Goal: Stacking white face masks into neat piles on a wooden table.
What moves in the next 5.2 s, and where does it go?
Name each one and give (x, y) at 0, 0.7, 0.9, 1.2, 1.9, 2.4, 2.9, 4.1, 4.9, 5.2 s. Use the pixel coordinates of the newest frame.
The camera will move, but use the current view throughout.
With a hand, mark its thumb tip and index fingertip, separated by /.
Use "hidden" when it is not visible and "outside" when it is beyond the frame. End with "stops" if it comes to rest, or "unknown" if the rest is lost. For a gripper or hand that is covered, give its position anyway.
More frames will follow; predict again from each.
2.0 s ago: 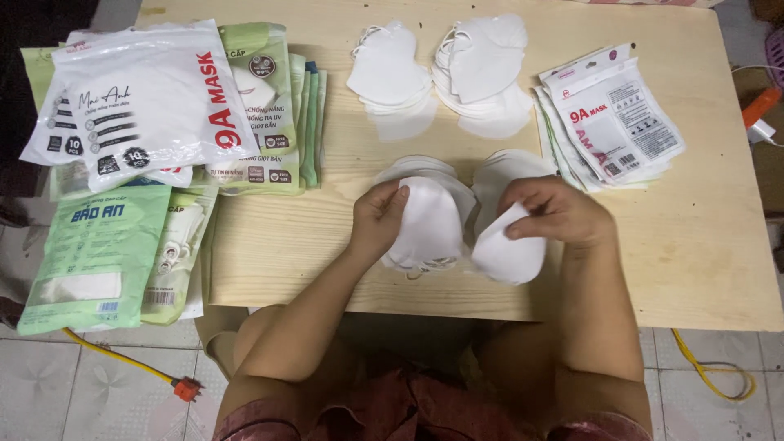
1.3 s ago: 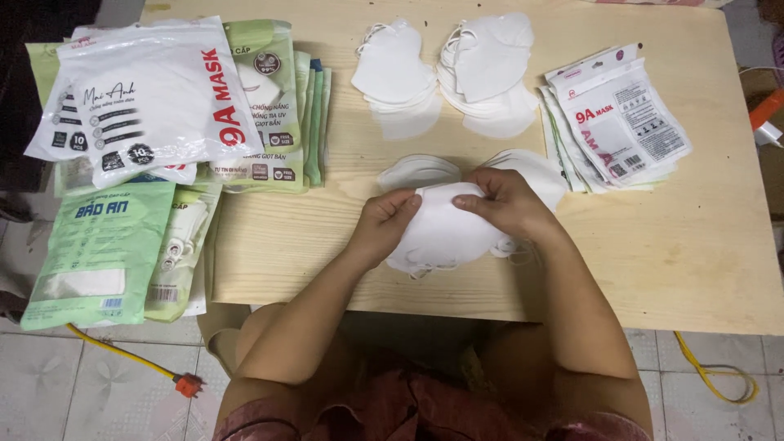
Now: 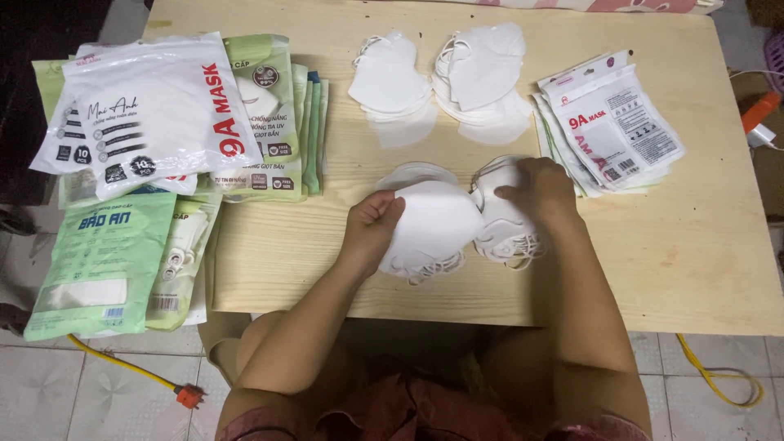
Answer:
white face mask: (507, 203) (517, 204) (521, 238) (437, 227) (437, 227) (429, 228) (426, 229) hidden hidden hidden
white face mask: hidden hidden hidden hidden (508, 207) (508, 207) (507, 207) (430, 236) stops
right hand: (500, 191)/(518, 164) (524, 179)/(533, 160) (530, 204)/(537, 179) (448, 200)/(455, 181) (498, 190)/(510, 156) (502, 197)/(516, 178) (519, 198)/(526, 176) (428, 227)/(435, 209) (503, 197)/(518, 168) (511, 190)/(522, 169)

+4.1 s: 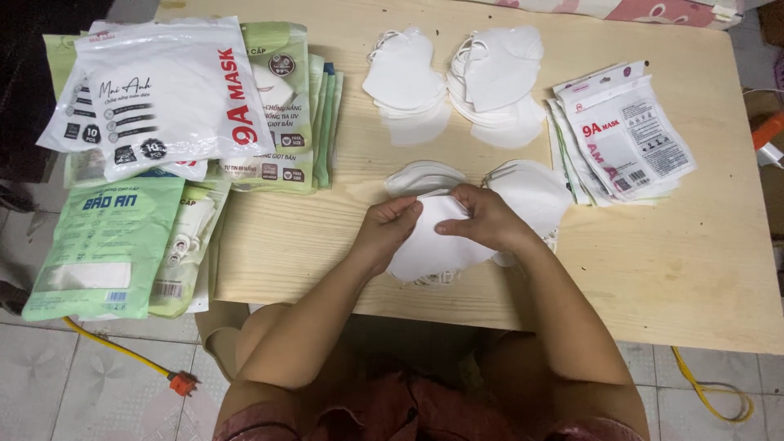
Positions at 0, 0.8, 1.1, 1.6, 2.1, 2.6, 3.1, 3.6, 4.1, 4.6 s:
white face mask: hidden (516, 206) (516, 206) (522, 220) (443, 231) (442, 227) (443, 229) (441, 229) hidden hidden
white face mask: hidden hidden hidden hidden hidden (517, 207) (517, 207) (520, 206) (457, 220) (436, 231)
right hand: (438, 227)/(445, 210) (513, 201)/(530, 173) (521, 194)/(533, 174) (537, 177)/(543, 167) (460, 195)/(463, 189) (519, 196)/(530, 175) (520, 200)/(537, 170) (526, 192)/(534, 179) (475, 207)/(478, 170) (454, 220)/(457, 191)

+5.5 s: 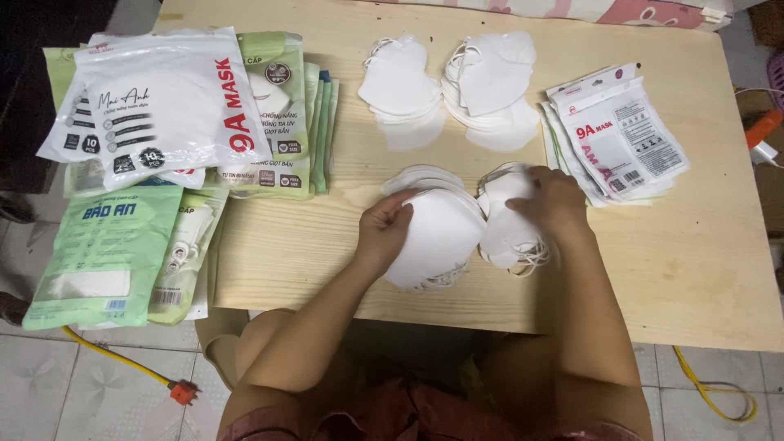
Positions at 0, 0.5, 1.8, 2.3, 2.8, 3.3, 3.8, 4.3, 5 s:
white face mask: (510, 208) (518, 198) (436, 240) (437, 241) (436, 241) (429, 241) hidden hidden hidden
white face mask: hidden hidden (514, 204) (514, 204) (515, 208) (520, 205) (445, 234) (438, 247) (448, 236)
left hand: (409, 204)/(415, 188) (418, 214)/(427, 205) (417, 206)/(423, 208) (417, 207)/(421, 210) (415, 208)/(421, 211) (416, 207)/(423, 212) (421, 206)/(429, 212) (425, 210)/(430, 213) (420, 207)/(429, 201)
right hand: (510, 203)/(531, 173) (552, 171)/(562, 159) (510, 201)/(540, 160) (513, 205)/(533, 176) (512, 207)/(529, 190) (549, 191)/(546, 170) (456, 212)/(459, 200) (443, 222)/(446, 213) (513, 201)/(533, 171)

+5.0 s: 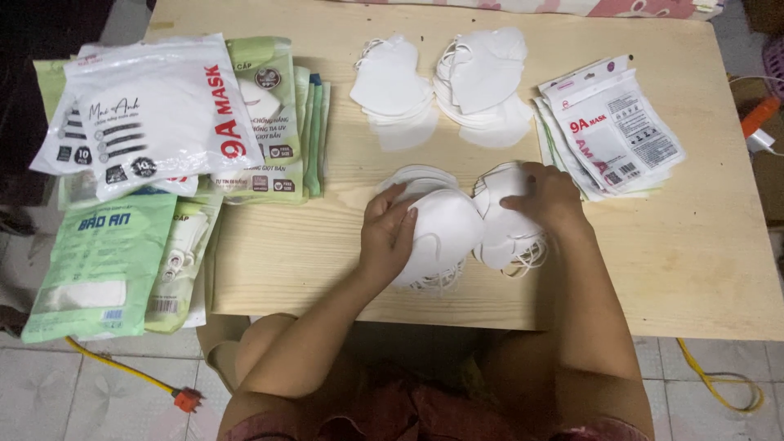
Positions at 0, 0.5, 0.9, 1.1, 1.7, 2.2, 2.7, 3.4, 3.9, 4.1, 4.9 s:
white face mask: (508, 206) (508, 206) (508, 206) (514, 210) (447, 228) (432, 239) (435, 242) (434, 243) (435, 243) (435, 244) hidden
white face mask: hidden hidden hidden hidden hidden hidden (508, 204) (508, 204) (510, 206) (512, 206) (459, 240)
right hand: (505, 198)/(524, 168) (506, 202)/(530, 170) (508, 203)/(530, 178) (515, 195)/(526, 182) (464, 216)/(466, 178) (444, 227)/(446, 193) (503, 195)/(533, 161) (505, 200)/(527, 182) (506, 202)/(532, 179) (507, 196)/(532, 169) (479, 204)/(479, 198)

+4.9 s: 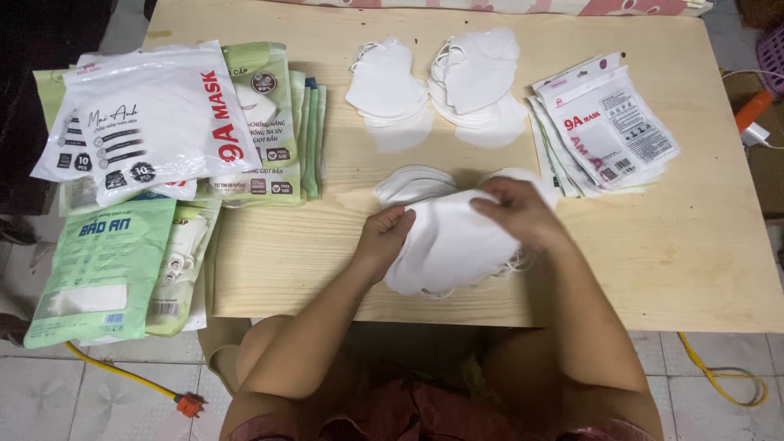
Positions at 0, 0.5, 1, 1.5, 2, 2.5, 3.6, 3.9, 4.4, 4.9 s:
white face mask: (456, 240) (439, 246) (437, 248) (437, 248) (435, 248) hidden hidden hidden hidden hidden
white face mask: hidden hidden (503, 215) (503, 215) (505, 201) (450, 246) (440, 249) stops
left hand: (409, 213)/(418, 214) (413, 214)/(420, 215) (410, 216)/(417, 216) (412, 214)/(419, 214) (410, 215)/(416, 215) (408, 213)/(416, 212) (419, 226)/(430, 213) (417, 222)/(431, 215) (418, 222)/(430, 216) (421, 215)/(429, 214)
right hand: (475, 204)/(475, 197) (458, 200)/(459, 191) (507, 198)/(529, 171) (507, 201)/(522, 187) (529, 167)/(535, 162) (471, 205)/(474, 197) (500, 205)/(521, 180) (501, 204)/(521, 186) (501, 208)/(516, 191) (524, 192)/(529, 181)

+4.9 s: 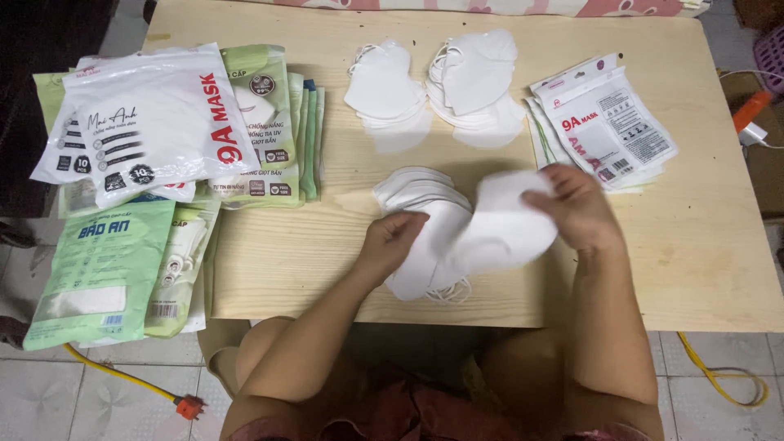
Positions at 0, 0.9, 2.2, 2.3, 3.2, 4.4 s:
white face mask: (505, 223) (439, 249) (436, 255) (436, 255) (436, 255) hidden
white face mask: hidden (506, 210) (422, 219) (422, 219) (408, 211) hidden
white face mask: hidden hidden (505, 215) (505, 215) (506, 204) (387, 198)
left hand: (421, 216)/(429, 215) (417, 221)/(424, 219) (383, 193)/(395, 194) (381, 194)/(392, 196) (372, 187)/(385, 188) (344, 184)/(360, 181)
right hand: (523, 193)/(529, 182) (497, 195)/(516, 171) (508, 205)/(520, 186) (506, 207)/(518, 189) (544, 181)/(567, 160) (439, 229)/(456, 186)

